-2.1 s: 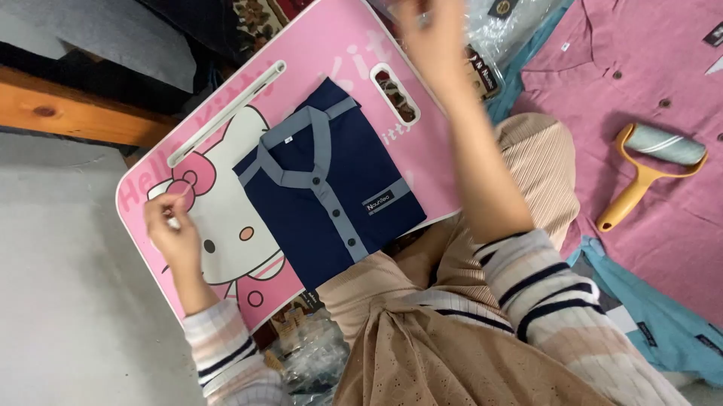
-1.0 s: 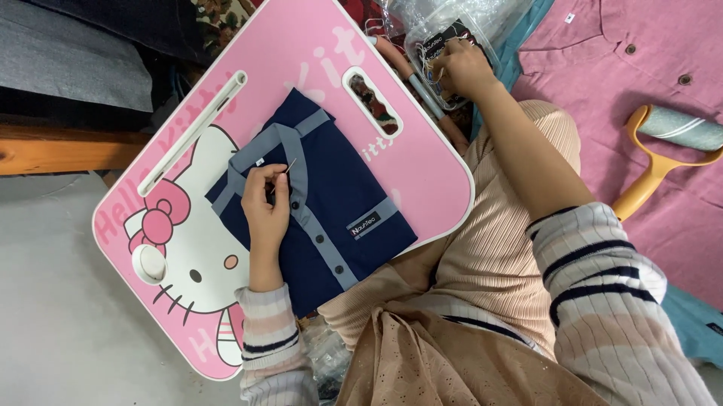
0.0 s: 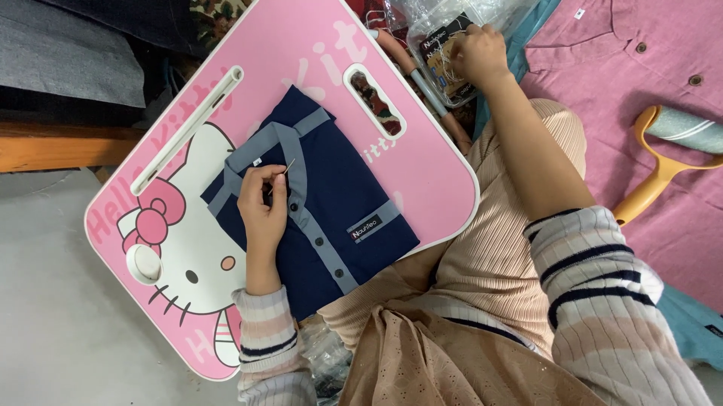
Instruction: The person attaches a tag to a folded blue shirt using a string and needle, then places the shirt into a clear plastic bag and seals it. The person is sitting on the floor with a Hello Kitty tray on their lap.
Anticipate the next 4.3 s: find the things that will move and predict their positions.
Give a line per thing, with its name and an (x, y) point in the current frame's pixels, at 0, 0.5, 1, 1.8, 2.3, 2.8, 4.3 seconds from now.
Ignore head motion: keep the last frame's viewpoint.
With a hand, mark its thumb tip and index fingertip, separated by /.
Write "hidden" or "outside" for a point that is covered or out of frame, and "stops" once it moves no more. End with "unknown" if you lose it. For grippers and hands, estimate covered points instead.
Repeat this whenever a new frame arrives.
white tag string: hidden hidden (452, 38) (452, 57) (447, 50) (453, 31) (482, 45)
left hand: (282, 176)/(283, 171) (283, 177)/(284, 172) (285, 178)/(286, 173) (283, 177)/(284, 173) (283, 178)/(284, 173) (283, 178)/(284, 173) (422, 104)/(419, 51)
right hand: (456, 61)/(460, 54) (464, 45)/(466, 44) (461, 29)/(455, 17) (477, 57)/(472, 36) (466, 45)/(471, 39) (459, 26)/(459, 23) (492, 17)/(497, 25)

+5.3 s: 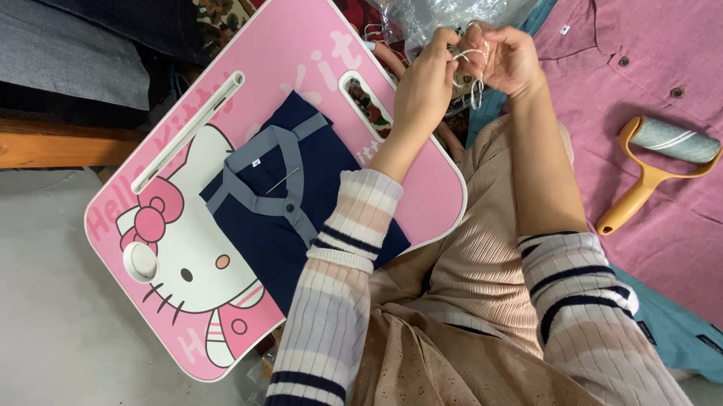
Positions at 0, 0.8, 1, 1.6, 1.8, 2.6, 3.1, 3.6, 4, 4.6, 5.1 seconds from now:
brown and black hang tag: (434, 81) (434, 81) (434, 81) (434, 81) (434, 81) (434, 81) (457, 79) (470, 46) (404, 82) outside (18, 385)
white tag string: (463, 59) (458, 62) (457, 64) (457, 64) (458, 59) hidden hidden hidden hidden (230, 171) (228, 167)
spare white string: (477, 91) (492, 65) (504, 52) hidden hidden hidden hidden hidden hidden hidden hidden
left hand: (450, 63)/(450, 42) (444, 59)/(445, 42) (445, 59)/(446, 43) (443, 62)/(446, 43) (445, 64)/(447, 46) (440, 66)/(439, 22) (438, 62)/(437, 26) (447, 56)/(444, 20) (412, 67)/(399, 29) (207, 169)/(232, 151) (233, 172)/(224, 156)
right hand: (489, 33)/(484, 42) (583, 1)/outside outside (697, 29)/(710, 19) (578, 9)/(547, 34) (476, 85)/(475, 58) (481, 83)/(483, 64) (501, 38)/(508, 33) outside (244, 199)/(236, 183) (237, 193)/(222, 179)

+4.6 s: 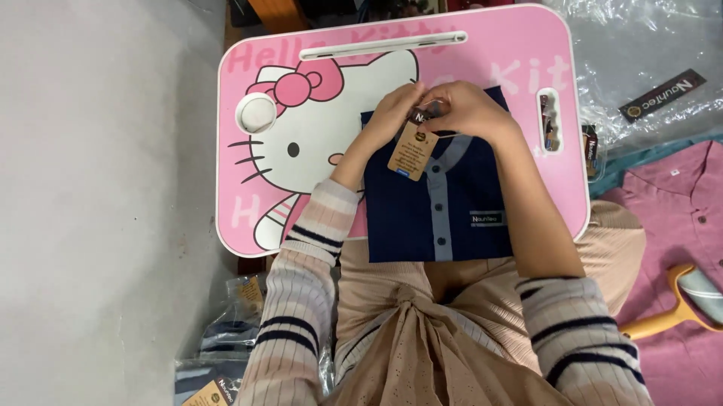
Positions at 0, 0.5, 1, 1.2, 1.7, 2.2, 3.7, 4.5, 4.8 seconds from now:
metal needle: (450, 135) (450, 135) (450, 135) (450, 135) (450, 135) (446, 136) (427, 96) (430, 92) (431, 100)
brown and black hang tag: (413, 147) (415, 110) (419, 91) (422, 91) (421, 92) (419, 90) (414, 101) (415, 94) (411, 93)
left hand: (424, 87)/(428, 91) (427, 105)/(429, 89) (427, 111)/(424, 86) (424, 110)/(423, 88) (415, 105)/(423, 102) (422, 114)/(427, 103) (419, 104)/(419, 90) (417, 108)/(416, 102) (414, 104)/(415, 99)
right hand: (426, 130)/(426, 115) (428, 122)/(423, 103) (426, 127)/(420, 99) (427, 120)/(422, 98) (442, 117)/(441, 112) (450, 140)/(453, 138) (426, 96)/(426, 97) (436, 94)/(432, 93) (434, 104)/(429, 102)

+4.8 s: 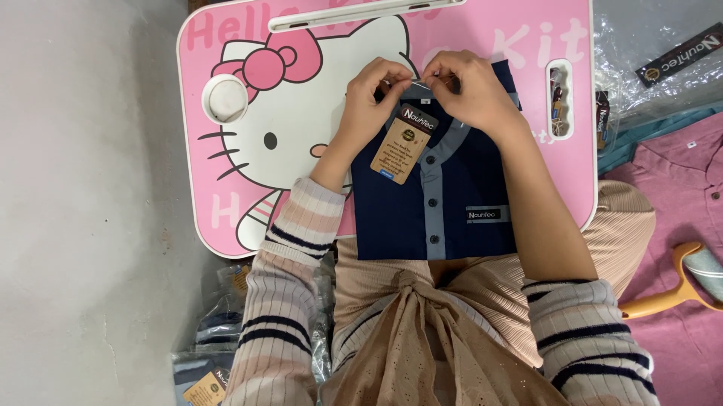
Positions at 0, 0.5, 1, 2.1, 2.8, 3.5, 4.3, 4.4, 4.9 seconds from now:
right hand: (433, 84)/(427, 82) (438, 78)/(431, 77) (437, 80)/(429, 79) (436, 89)/(430, 92) (432, 78)/(425, 78) (434, 91)/(423, 94) (431, 84)/(412, 77) stops

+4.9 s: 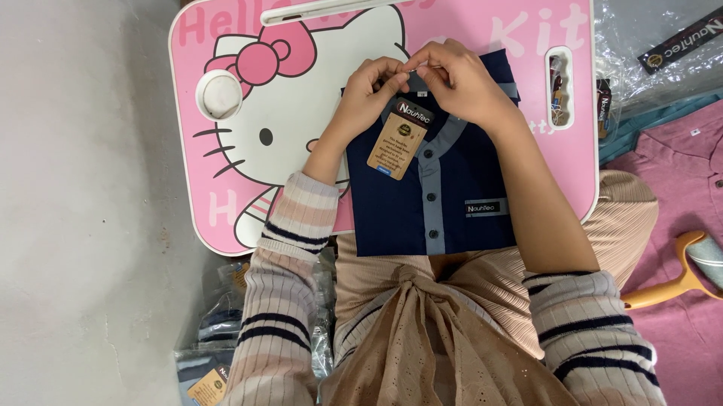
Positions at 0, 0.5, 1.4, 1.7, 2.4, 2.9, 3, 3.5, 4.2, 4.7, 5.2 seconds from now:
metal needle: (423, 68) (427, 68) (428, 68) (434, 66) (433, 92) stops
white tag string: (412, 71) (413, 71) (417, 71) (420, 71) (428, 94) (426, 95) (426, 95) (426, 95) (440, 82) (434, 86) (433, 88)
left hand: (405, 78)/(409, 76) (405, 79)/(409, 78) (406, 81)/(410, 82) (406, 84)/(410, 84) (421, 97)/(418, 87) stops
right hand: (422, 72)/(412, 71) (427, 74)/(414, 71) (418, 77)/(417, 70) (428, 77)/(427, 73) (445, 95)/(438, 90) (444, 97)/(437, 91) (443, 97)/(438, 92) (443, 97)/(437, 92) (440, 95)/(436, 90) (438, 94)/(434, 87) (446, 87)/(435, 87)

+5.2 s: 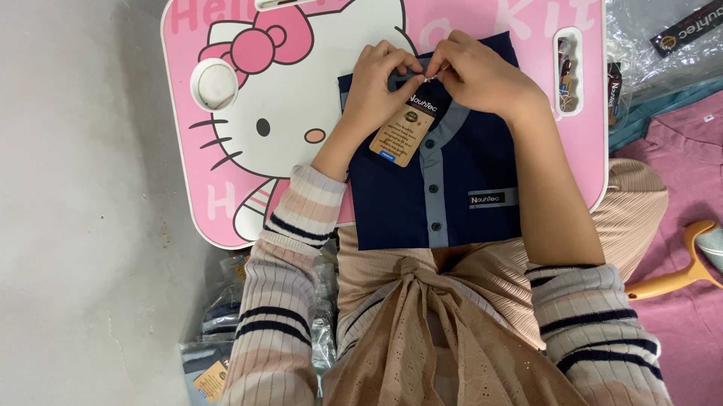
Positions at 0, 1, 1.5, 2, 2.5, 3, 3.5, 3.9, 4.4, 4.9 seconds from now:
metal needle: (432, 78) (416, 82) (429, 78) (435, 78) (431, 81) (436, 80) (421, 84) (431, 81) stops
right hand: (450, 74)/(438, 75) (434, 82)/(426, 73) (436, 82)/(426, 69) (448, 81)/(439, 67) (437, 84)/(429, 70) (448, 82)/(438, 69) (441, 82)/(430, 70) (441, 82)/(432, 68) (451, 81)/(438, 68) (450, 84)/(438, 70)

